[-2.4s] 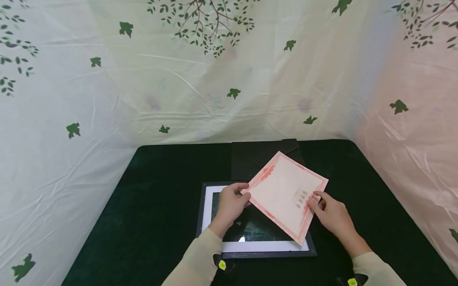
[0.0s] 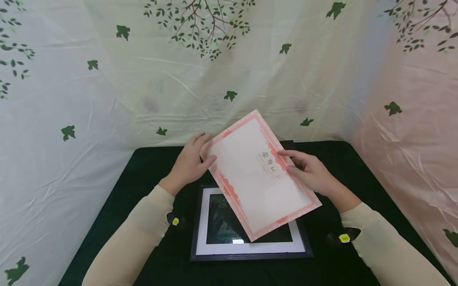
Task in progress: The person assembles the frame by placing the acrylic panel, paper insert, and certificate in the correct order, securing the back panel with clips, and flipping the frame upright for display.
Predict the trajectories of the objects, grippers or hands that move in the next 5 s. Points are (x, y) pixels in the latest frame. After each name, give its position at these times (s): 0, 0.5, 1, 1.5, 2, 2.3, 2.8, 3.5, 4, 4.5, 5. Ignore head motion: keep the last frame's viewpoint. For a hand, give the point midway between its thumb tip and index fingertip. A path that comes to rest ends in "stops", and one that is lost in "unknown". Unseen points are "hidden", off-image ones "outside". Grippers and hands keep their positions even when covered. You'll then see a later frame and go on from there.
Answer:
pink-bordered certificate: (259, 174) (257, 177) (255, 176) (247, 172) (230, 158) (235, 155) (247, 165) (242, 166) (250, 148) (261, 143) (256, 157)
left hand: (215, 146) (211, 152) (207, 158) (200, 154) (195, 146) (201, 148) (220, 152) (212, 162) (219, 167) (223, 170) (215, 173)
right hand: (283, 161) (278, 161) (275, 159) (269, 155) (241, 166) (220, 176) (226, 166) (246, 149) (284, 133) (305, 135) (306, 152)

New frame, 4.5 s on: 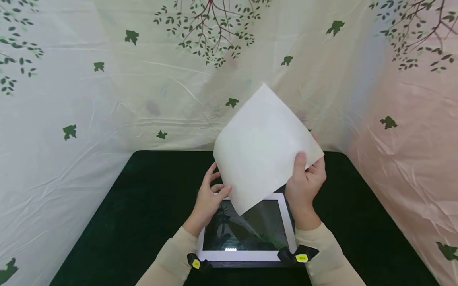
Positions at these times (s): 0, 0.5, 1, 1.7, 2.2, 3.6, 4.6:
pink-bordered certificate: (263, 149) (257, 163) (250, 174) (247, 196) (248, 211) (248, 223) (247, 225)
left hand: (224, 175) (215, 177) (209, 174) (211, 182) (212, 195) (209, 212) (211, 209)
right hand: (306, 142) (305, 159) (293, 175) (285, 183) (285, 189) (282, 196) (282, 198)

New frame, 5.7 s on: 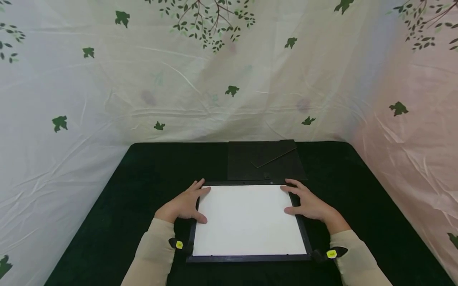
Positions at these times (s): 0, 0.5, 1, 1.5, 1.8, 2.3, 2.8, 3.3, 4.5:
black back panel with stand: (265, 160) (265, 160) (265, 160) (265, 160) (265, 160) (265, 160) (265, 160) (258, 169) (254, 161)

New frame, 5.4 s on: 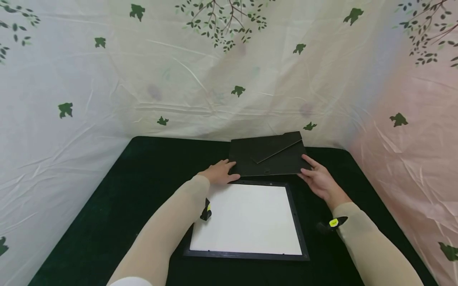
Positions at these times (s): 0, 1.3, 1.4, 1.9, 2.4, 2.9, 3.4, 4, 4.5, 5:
black back panel with stand: (268, 155) (262, 179) (262, 181) (258, 184) (257, 183) (257, 175) (249, 159) (249, 146) (255, 148) (266, 152)
left hand: (238, 169) (242, 159) (245, 158) (249, 159) (248, 157) (243, 151) (228, 141) (224, 137) (222, 140) (223, 141)
right hand: (302, 160) (309, 171) (308, 171) (307, 170) (306, 167) (304, 155) (288, 157) (274, 169) (285, 168) (302, 165)

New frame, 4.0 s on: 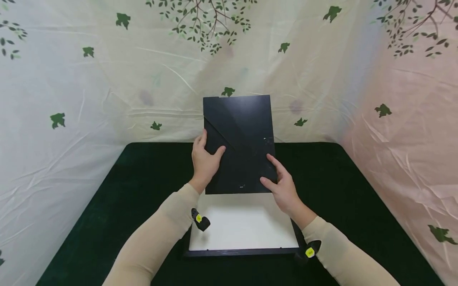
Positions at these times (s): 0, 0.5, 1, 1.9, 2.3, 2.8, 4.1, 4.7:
black back panel with stand: (239, 145) (245, 147) (255, 150) (256, 169) (257, 173) (250, 165) (251, 181) (251, 202)
left hand: (215, 137) (213, 140) (214, 141) (227, 142) (226, 148) (217, 148) (212, 173) (212, 206)
right hand: (265, 166) (275, 164) (291, 160) (292, 169) (293, 171) (298, 160) (290, 180) (288, 193)

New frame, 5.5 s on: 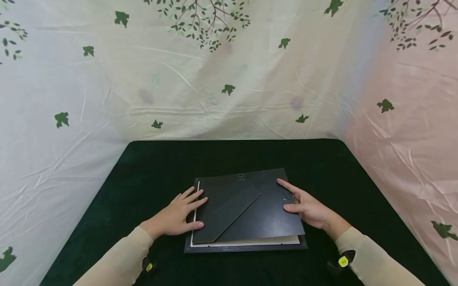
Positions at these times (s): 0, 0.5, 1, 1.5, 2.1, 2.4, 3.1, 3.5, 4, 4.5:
black back panel with stand: (248, 207) (246, 208) (245, 210) (245, 211) (243, 211) (243, 211) (243, 211) (240, 204) (237, 189) (237, 190)
black picture frame with white mat: (244, 214) (244, 214) (244, 214) (244, 214) (244, 214) (244, 214) (243, 213) (240, 207) (237, 191) (237, 191)

